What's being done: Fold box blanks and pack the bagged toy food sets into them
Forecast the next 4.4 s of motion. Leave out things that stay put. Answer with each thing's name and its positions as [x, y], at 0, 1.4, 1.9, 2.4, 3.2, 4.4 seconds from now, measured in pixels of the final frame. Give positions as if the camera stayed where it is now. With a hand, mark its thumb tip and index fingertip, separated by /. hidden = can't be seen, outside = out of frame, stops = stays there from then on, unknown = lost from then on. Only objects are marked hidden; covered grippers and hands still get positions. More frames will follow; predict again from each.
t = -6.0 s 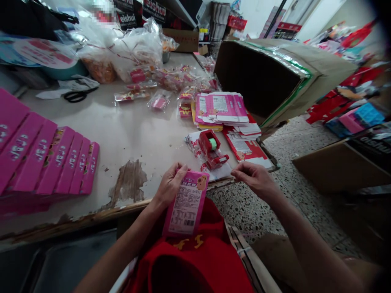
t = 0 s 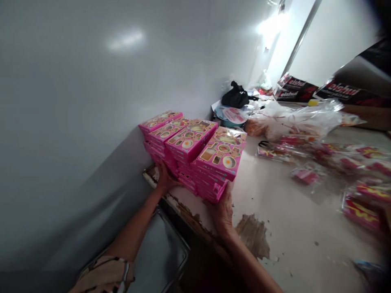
stack of pink toy boxes: [194, 154] [226, 121] [228, 120] stops
left hand: [183, 185]/[160, 160] [220, 144]/[203, 128] [222, 142]/[206, 128] [237, 183]/[239, 174] [234, 204]/[234, 195] [236, 203]/[230, 190]

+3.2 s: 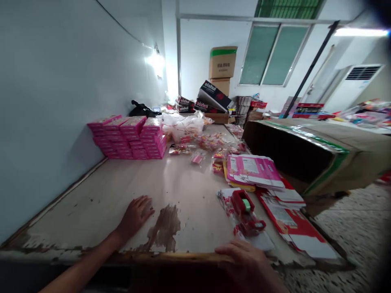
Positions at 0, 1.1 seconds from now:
right hand: [222, 258]/[215, 254] [152, 264]/[152, 243]

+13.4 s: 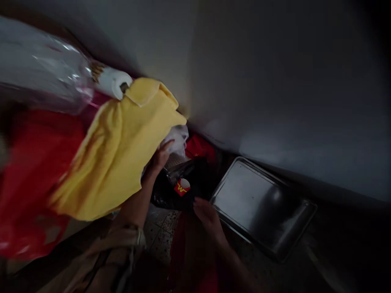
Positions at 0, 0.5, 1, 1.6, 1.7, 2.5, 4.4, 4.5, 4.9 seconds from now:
right hand: [196, 209]/[195, 200] [218, 253]/[218, 240] unknown

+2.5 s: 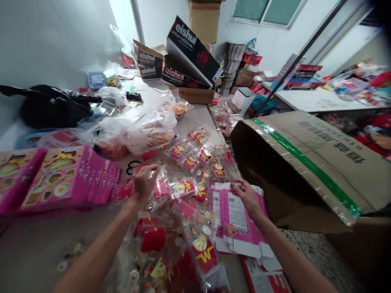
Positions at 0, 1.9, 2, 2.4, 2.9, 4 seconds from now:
bagged toy food set: hidden [150, 206] [145, 220] [144, 214] hidden hidden
bagged toy food set: [180, 151] [180, 151] [180, 151] [180, 151] [183, 135] [154, 211]
bagged toy food set: [200, 138] [200, 138] [200, 138] [200, 138] hidden [186, 162]
left hand: [158, 171]/[158, 168] [152, 209]/[157, 195] [145, 222]/[150, 207] [174, 156]/[182, 148] [187, 149]/[190, 146] [152, 244]/[156, 237]
right hand: [231, 183]/[233, 180] [178, 213]/[170, 202] unknown

